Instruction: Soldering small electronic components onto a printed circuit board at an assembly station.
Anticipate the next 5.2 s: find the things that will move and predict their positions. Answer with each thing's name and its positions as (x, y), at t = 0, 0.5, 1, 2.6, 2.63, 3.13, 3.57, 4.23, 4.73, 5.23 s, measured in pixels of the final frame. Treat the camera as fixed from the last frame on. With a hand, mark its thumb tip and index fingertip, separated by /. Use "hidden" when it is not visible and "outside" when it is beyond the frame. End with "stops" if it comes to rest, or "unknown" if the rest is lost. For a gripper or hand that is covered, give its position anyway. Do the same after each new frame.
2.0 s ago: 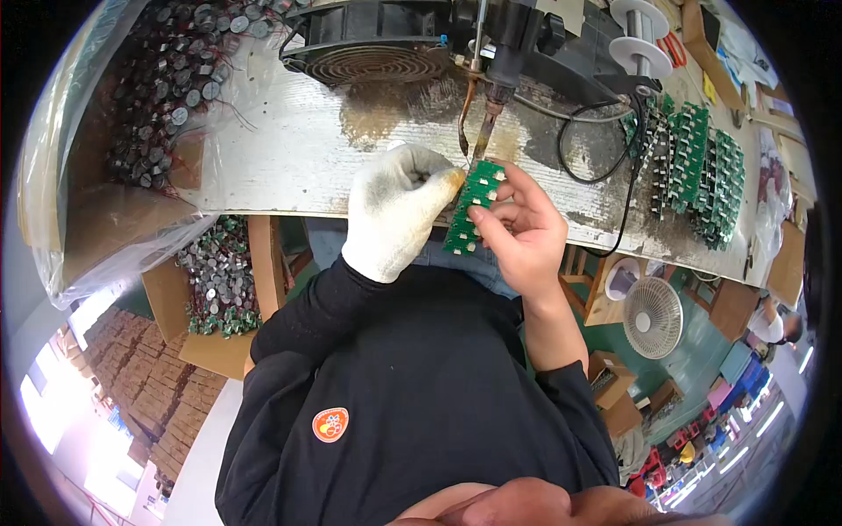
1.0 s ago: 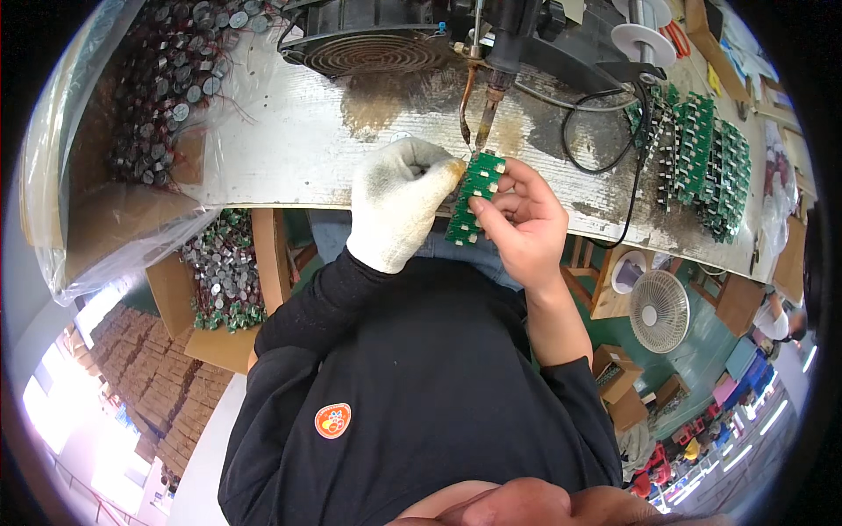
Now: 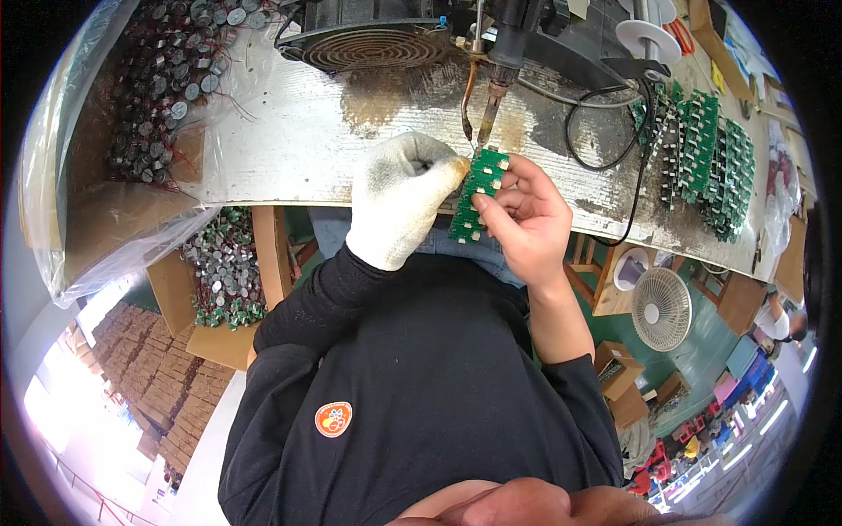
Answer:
green circuit board strip: (479, 195) (481, 194) (483, 195) (512, 163) (512, 164) (485, 172) (484, 176) hidden hidden (484, 182)
left hand: (460, 163)/(455, 164) (462, 165)/(456, 165) (463, 165)/(458, 163) (335, 150)/(330, 141) (349, 156)/(343, 145) (447, 178)/(447, 182) (460, 171)/(459, 176) (464, 160)/(465, 164) unknown
right hand: (479, 203)/(496, 159) (482, 202)/(498, 156) (484, 203)/(501, 156) (503, 193)/(535, 136) (501, 193)/(533, 135) (480, 205)/(506, 136) (477, 209)/(505, 137) unknown

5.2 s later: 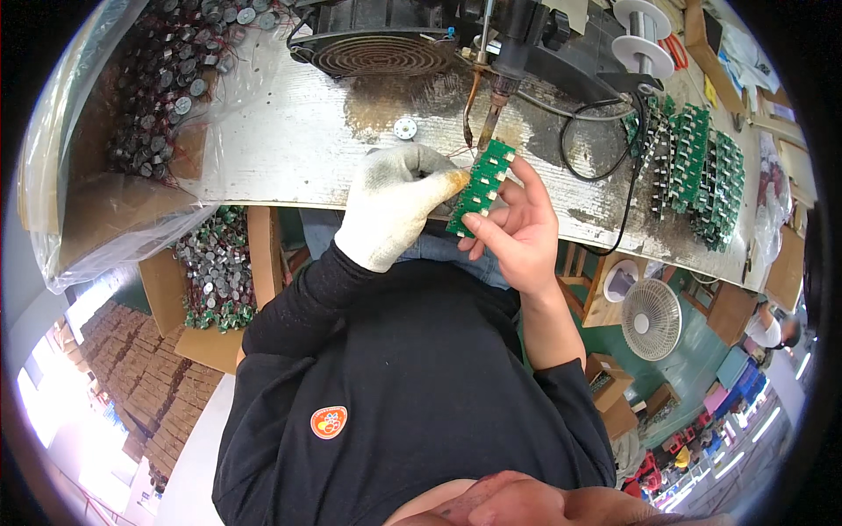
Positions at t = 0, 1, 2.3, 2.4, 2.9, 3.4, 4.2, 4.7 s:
green circuit board strip: (480, 189) (481, 183) (482, 183) (482, 186) (484, 184) (482, 186) (498, 158) (498, 159)
left hand: (459, 173)/(458, 177) (460, 170)/(459, 175) (458, 158)/(462, 164) (459, 160)/(462, 168) (459, 158)/(462, 166) (455, 163)/(457, 171) (221, 73)/(224, 51) (247, 64)/(245, 58)
right hand: (473, 220)/(503, 152) (473, 216)/(504, 147) (472, 216)/(506, 147) (472, 216)/(506, 149) (473, 217)/(508, 148) (473, 219)/(507, 152) (489, 186)/(517, 137) (489, 187)/(516, 138)

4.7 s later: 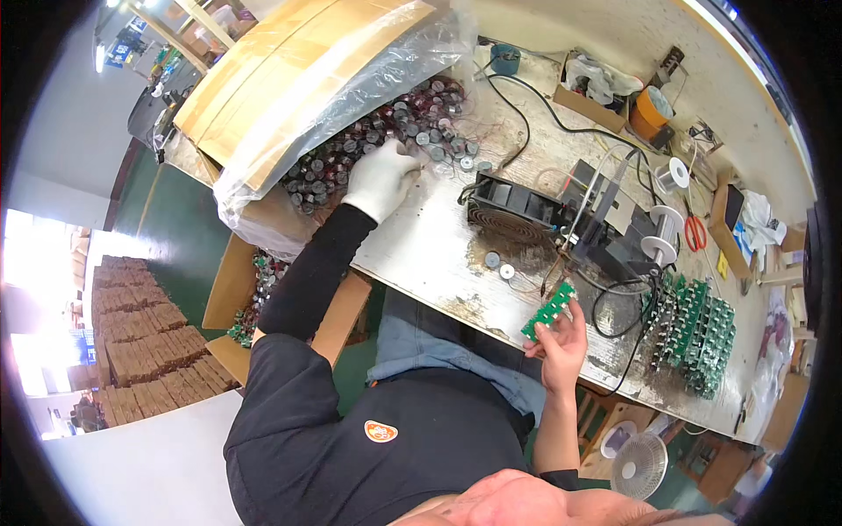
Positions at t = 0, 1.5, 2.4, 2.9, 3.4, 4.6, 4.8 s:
left hand: (413, 175)/(413, 171) (520, 315)/(518, 316) (527, 310)/(526, 313) (524, 314)/(523, 318) (525, 309)/(526, 311) (469, 262)/(465, 247) (410, 180)/(412, 167)

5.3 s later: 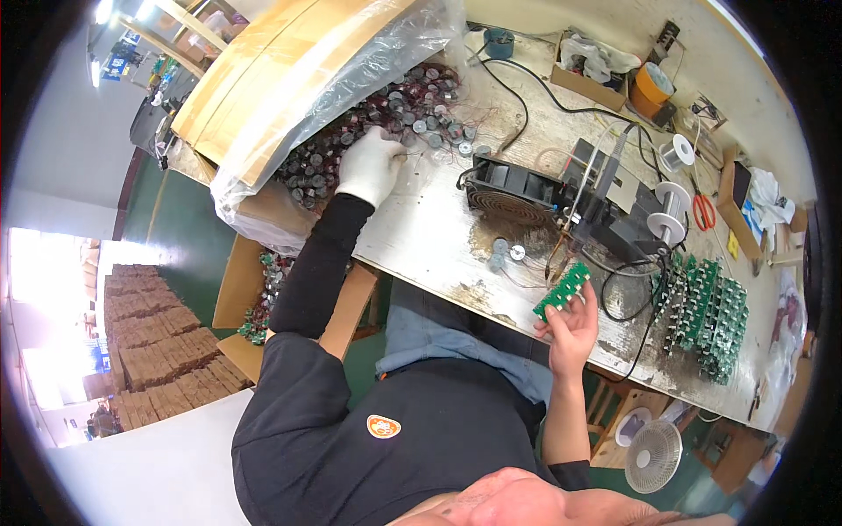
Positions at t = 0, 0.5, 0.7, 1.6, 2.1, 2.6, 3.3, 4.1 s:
left hand: (398, 159)/(400, 156) (459, 252)/(459, 251) (492, 282)/(492, 284) (525, 291)/(524, 299) (525, 283)/(524, 290) (522, 289)/(522, 293) stops

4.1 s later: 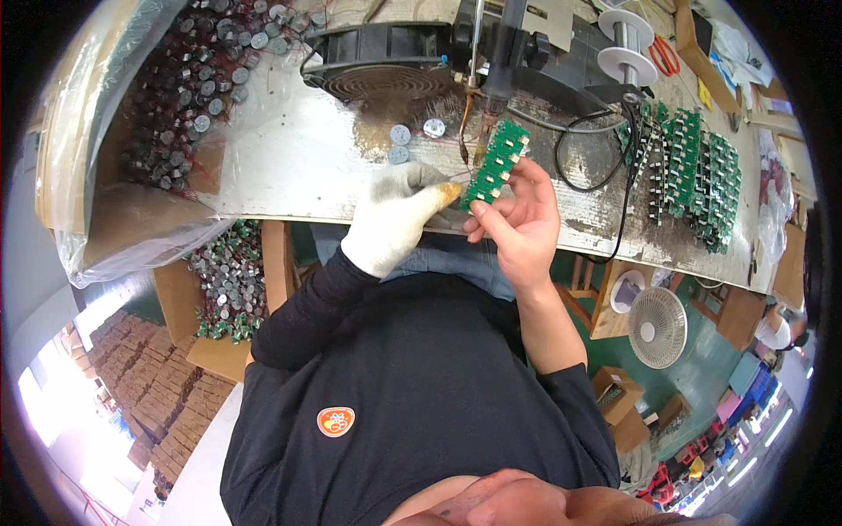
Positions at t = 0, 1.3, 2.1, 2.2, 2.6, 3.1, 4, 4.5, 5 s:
green circuit board strip: (495, 167) (506, 156) (500, 164) (495, 165) (495, 161) (505, 154) stops
small round wired motor: hidden (298, 94) hidden hidden hidden hidden hidden (391, 167) (393, 166)
left hand: (450, 191)/(452, 193) (287, 87)/(287, 83) (358, 168)/(366, 163) (407, 190)/(407, 186) (451, 192)/(449, 192) (453, 186)/(455, 193) (448, 185)/(452, 190) (452, 183)/(459, 184) (452, 180)/(455, 181)
right hand: (482, 206)/(507, 158) (494, 191)/(519, 151) (488, 199)/(512, 154) (484, 204)/(506, 154) (485, 202)/(508, 150) (489, 196)/(519, 143) stops

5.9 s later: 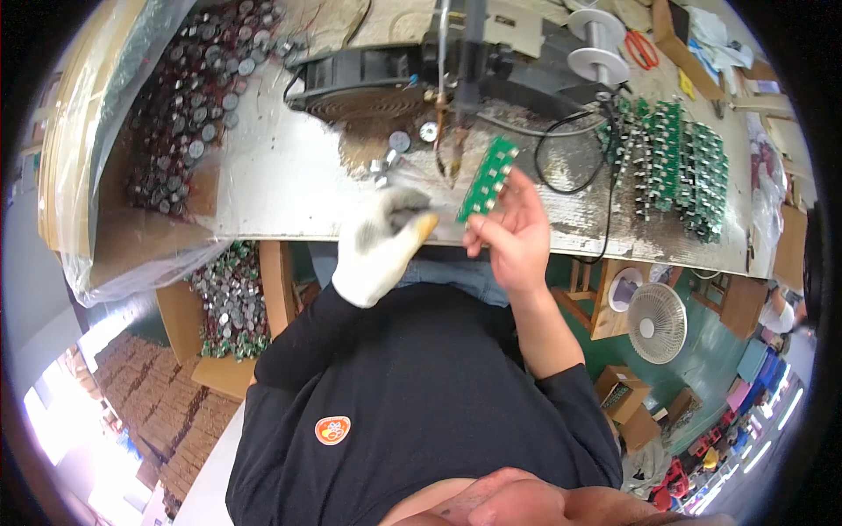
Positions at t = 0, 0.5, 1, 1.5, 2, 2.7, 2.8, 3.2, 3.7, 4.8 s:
green circuit board strip: (488, 180) (563, 260) (571, 203) (578, 185) (593, 179) (601, 180) (600, 181) (601, 176) (542, 200) hidden
left hand: (430, 221)/(424, 205) (551, 262)/(571, 235) (592, 223)/(585, 193) (591, 204)/(586, 171) (595, 195)/(590, 174) (592, 193)/(589, 180) (592, 198)/(588, 180) (590, 193)/(586, 174) (562, 229)/(565, 217) (214, 270)/(204, 270)
right hand: (477, 220)/(497, 168) (560, 295)/(588, 251) (610, 198)/(605, 201) (602, 176)/(596, 173) (604, 178)/(600, 176) (602, 179)/(598, 171) (601, 180)/(600, 175) (606, 174)/(598, 159) (622, 197)/(630, 186) (652, 203)/(660, 184)

